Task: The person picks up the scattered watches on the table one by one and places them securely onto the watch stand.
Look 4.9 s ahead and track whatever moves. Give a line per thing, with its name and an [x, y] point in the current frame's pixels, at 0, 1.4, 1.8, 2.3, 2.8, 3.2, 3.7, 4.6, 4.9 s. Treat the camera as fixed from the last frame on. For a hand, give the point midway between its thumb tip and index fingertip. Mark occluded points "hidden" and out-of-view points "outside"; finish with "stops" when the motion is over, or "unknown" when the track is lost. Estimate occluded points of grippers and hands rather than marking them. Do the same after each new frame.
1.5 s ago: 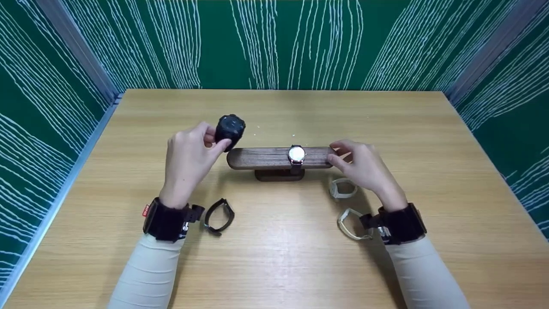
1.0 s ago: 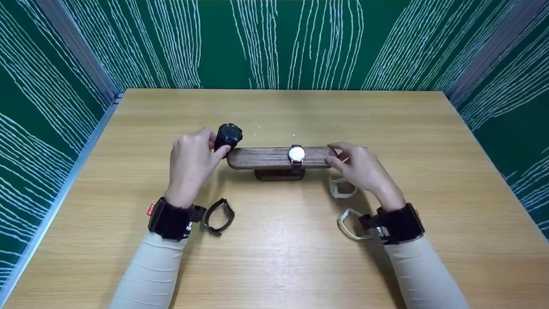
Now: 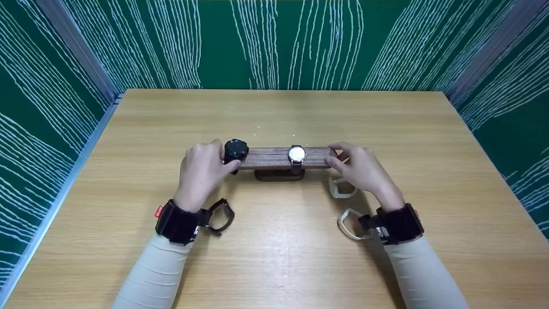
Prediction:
chunky black watch: [236, 151] [244, 154] [248, 155] [252, 155] [254, 155] [260, 155] [266, 155] [274, 154] [273, 153]
left hand: [242, 161] [254, 168] [257, 167] [260, 167] [263, 167] [268, 167] [275, 168] [283, 169] [283, 168]

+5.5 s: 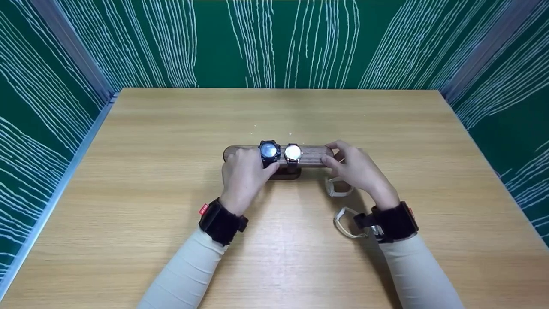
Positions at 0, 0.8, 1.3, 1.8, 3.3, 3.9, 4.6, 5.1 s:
left hand: [280, 165] [279, 166] [279, 167] [279, 169] [279, 169] [268, 158] [256, 145] [257, 145]
right hand: [334, 151] [334, 151] [334, 152] [333, 151] [335, 152] [352, 158] [344, 180] [347, 182]

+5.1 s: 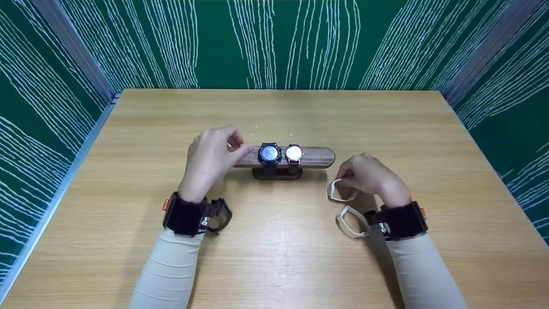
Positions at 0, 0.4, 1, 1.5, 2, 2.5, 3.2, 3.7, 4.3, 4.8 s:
white watch: [341, 191] [341, 188] [317, 173] [303, 170] [300, 165] [300, 160] [299, 163] stops
left hand: [258, 146] [265, 146] [306, 163] [319, 174] [309, 167] [303, 162] stops
right hand: [348, 183] [351, 181] [333, 165] [321, 163] [324, 160] [325, 162] [319, 167] stops

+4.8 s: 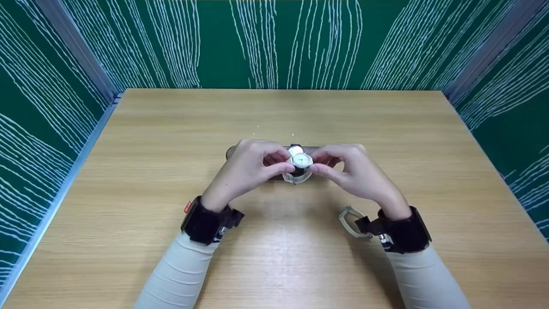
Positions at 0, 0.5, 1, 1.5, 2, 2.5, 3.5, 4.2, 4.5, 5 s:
white watch: [300, 163] [300, 164] [294, 162] [262, 137] [237, 124] [227, 131] [230, 147] [232, 151] stops
left hand: [303, 164] [303, 165] [298, 162] [266, 136] [244, 125] [234, 131] [238, 150] [239, 158] stops
right hand: [319, 166] [318, 167] [317, 164] [333, 151] [339, 148] stops

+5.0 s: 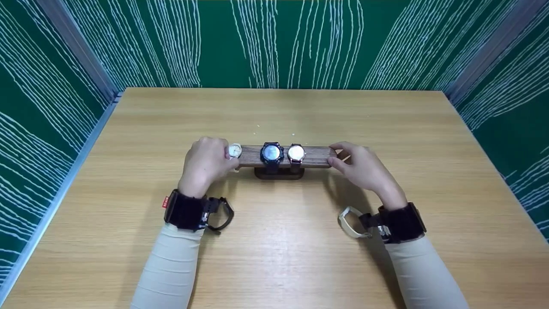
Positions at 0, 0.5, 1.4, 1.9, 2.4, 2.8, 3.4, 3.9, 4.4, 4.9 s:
white watch: [234, 152] [238, 153] [247, 153] [250, 153] stops
left hand: [242, 161] [245, 161] [254, 163] [256, 163] [258, 164] [260, 165] stops

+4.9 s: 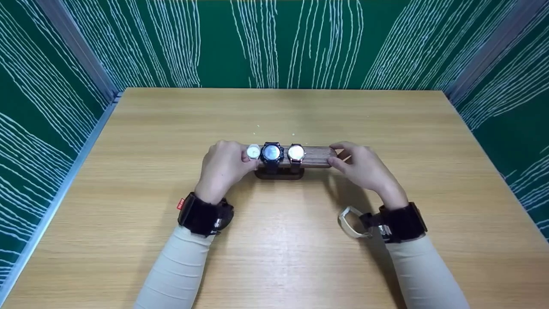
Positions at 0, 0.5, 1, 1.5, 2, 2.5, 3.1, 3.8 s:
white watch: [353, 221] [353, 221] [353, 221] [354, 221] [353, 221] [329, 193] [303, 162] [297, 159]
left hand: [263, 165] [267, 159] [288, 169] [296, 175] [293, 173] [292, 169] [301, 167] [302, 160]
right hand: [339, 152] [350, 153] [355, 184] [362, 211] [359, 208] [341, 187] [322, 160] [317, 158]

